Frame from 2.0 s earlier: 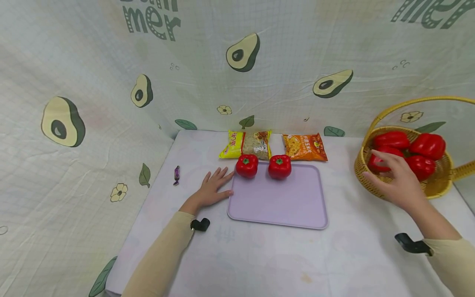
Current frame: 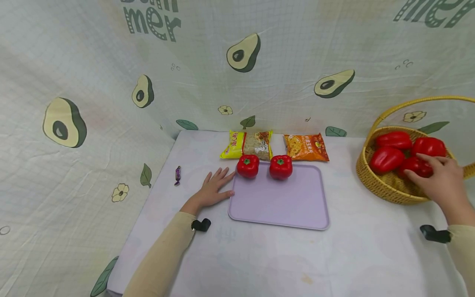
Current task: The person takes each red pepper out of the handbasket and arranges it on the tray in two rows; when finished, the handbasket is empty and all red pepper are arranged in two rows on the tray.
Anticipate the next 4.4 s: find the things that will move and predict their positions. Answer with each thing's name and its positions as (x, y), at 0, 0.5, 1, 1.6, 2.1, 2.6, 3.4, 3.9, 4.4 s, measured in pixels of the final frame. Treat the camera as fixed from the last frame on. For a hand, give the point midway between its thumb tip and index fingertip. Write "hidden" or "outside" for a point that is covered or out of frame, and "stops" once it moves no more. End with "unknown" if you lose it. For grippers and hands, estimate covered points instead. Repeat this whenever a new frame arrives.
red bell pepper: (416, 169) (411, 172) (409, 175) (409, 175) (407, 176) (406, 176) (407, 178) (407, 178) (411, 176)
right hand: (425, 164) (423, 169) (425, 172) (413, 174) (414, 172) (414, 170) (409, 173) (411, 171) (416, 169)

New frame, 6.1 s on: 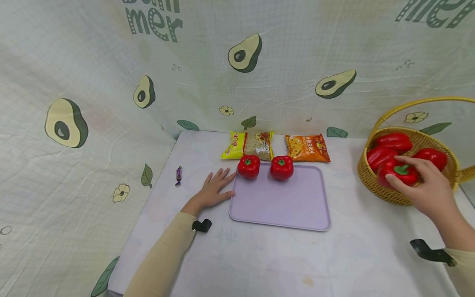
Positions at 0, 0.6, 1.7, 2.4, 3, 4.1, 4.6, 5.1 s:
red bell pepper: (397, 174) (386, 176) (350, 178) (327, 175) (316, 173) (312, 173) stops
right hand: (402, 167) (387, 172) (350, 176) (327, 171) (316, 169) (311, 168) (314, 166) (322, 166)

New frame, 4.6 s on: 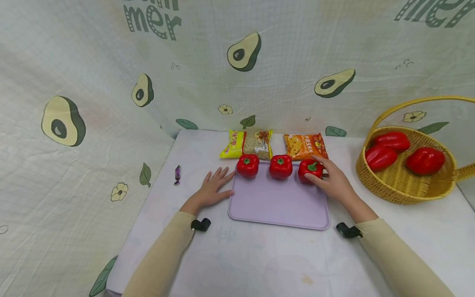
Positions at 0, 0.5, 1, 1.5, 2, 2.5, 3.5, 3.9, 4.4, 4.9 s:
right hand: (313, 165) (321, 165) (338, 163) (358, 157) (373, 155) (382, 155) (391, 151) stops

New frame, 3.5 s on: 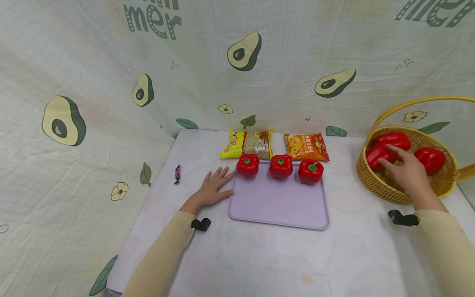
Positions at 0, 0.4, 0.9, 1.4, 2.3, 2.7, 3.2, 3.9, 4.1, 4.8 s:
red bell pepper: (381, 157) (381, 158) (381, 160) (383, 160) (383, 162) (383, 163) (386, 164) (391, 164) (392, 164) (381, 170)
right hand: (392, 151) (394, 155) (392, 155) (391, 153) (387, 157) (388, 157) (391, 158) (398, 158) (399, 158) (383, 166)

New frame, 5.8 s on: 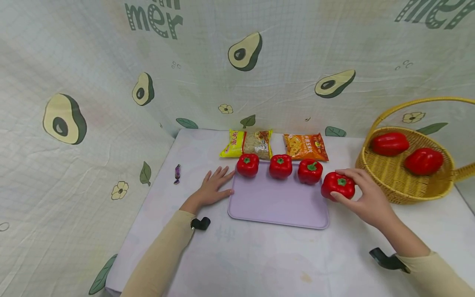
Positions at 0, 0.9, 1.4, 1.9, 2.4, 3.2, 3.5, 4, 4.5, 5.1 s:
red bell pepper: (338, 186) (303, 191) (286, 191) (271, 190) (260, 189) (246, 189) stops
right hand: (339, 186) (302, 190) (284, 192) (269, 190) (256, 190) (243, 190) (242, 190) (243, 190) (245, 190) (248, 189)

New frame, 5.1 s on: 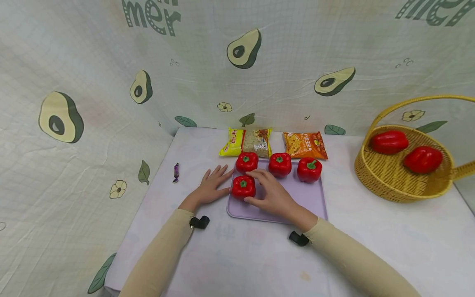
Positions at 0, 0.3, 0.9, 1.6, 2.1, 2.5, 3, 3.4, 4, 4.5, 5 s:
right hand: (247, 188) (254, 187) (273, 185) (299, 184) (326, 179) (352, 171) (385, 162) (411, 156) (429, 151) (432, 151) (427, 154)

